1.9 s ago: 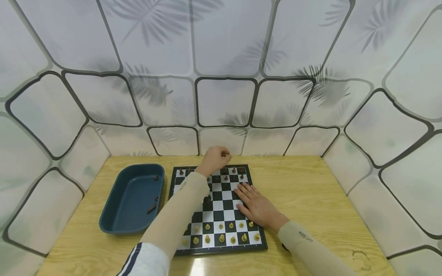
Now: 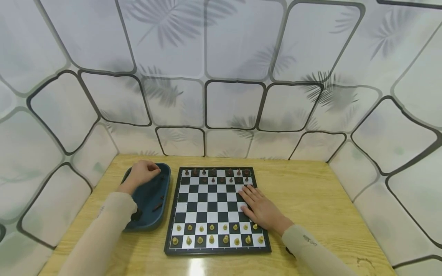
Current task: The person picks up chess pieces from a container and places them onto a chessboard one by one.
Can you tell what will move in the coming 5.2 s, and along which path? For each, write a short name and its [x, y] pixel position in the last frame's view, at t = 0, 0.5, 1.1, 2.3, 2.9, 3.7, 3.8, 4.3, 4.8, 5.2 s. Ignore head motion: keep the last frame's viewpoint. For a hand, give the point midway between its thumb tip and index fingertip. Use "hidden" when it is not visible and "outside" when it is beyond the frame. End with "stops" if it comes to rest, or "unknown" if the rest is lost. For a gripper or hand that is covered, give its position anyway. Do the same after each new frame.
dark brown chess pawn: [162, 177] [162, 177] [161, 177] [162, 178] [161, 163] [185, 160] [187, 163] [193, 171] [193, 175] [194, 177]
left hand: [160, 170] [161, 175] [160, 177] [163, 178] [163, 164] [189, 161] [191, 162] [196, 173] [196, 177] [197, 178]

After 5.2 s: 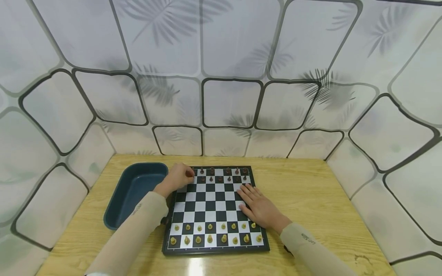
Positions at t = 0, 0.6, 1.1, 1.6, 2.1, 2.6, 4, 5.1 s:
dark brown chess pawn: [159, 198] [159, 198] [159, 198] [159, 198] [159, 198] hidden [158, 195] [152, 177]
left hand: [194, 178] [194, 179] [194, 175] [177, 166] [164, 183] [160, 195] [160, 195] [155, 177]

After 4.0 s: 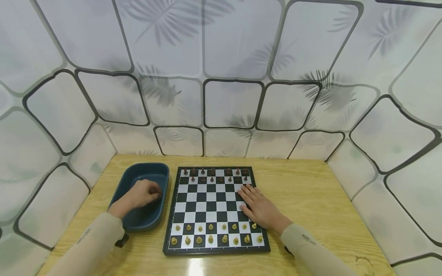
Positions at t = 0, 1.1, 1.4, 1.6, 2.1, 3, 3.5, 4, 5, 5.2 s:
dark brown chess pawn: [159, 195] [153, 177] [154, 173] [157, 172] [166, 171] [177, 174] [182, 175] [184, 177] stops
left hand: [161, 195] [156, 177] [158, 172] [160, 170] [168, 170] [179, 175] [184, 176] [185, 177] stops

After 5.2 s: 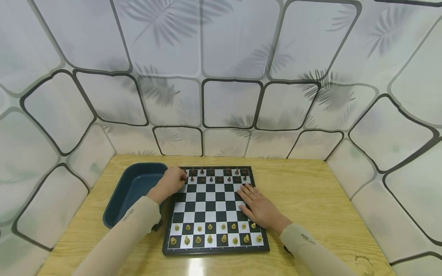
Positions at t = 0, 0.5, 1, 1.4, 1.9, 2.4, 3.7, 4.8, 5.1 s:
left hand: [186, 180] [186, 178] [181, 169] [164, 179] [151, 202] [144, 214] unknown

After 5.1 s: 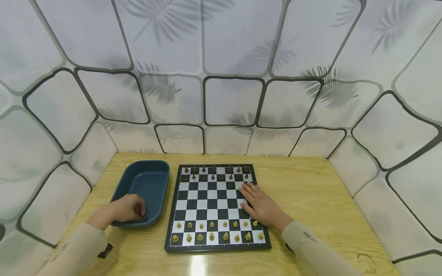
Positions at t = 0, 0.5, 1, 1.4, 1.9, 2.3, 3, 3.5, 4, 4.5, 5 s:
tall dark brown chess piece: [141, 215] [143, 205] [148, 187] [155, 180] [163, 172] [173, 167] [189, 163] [199, 160] [204, 159] [212, 162] [216, 162]
left hand: [142, 217] [146, 208] [152, 190] [158, 182] [166, 174] [174, 170] [191, 164] [200, 159] [208, 158] [215, 162] [219, 162]

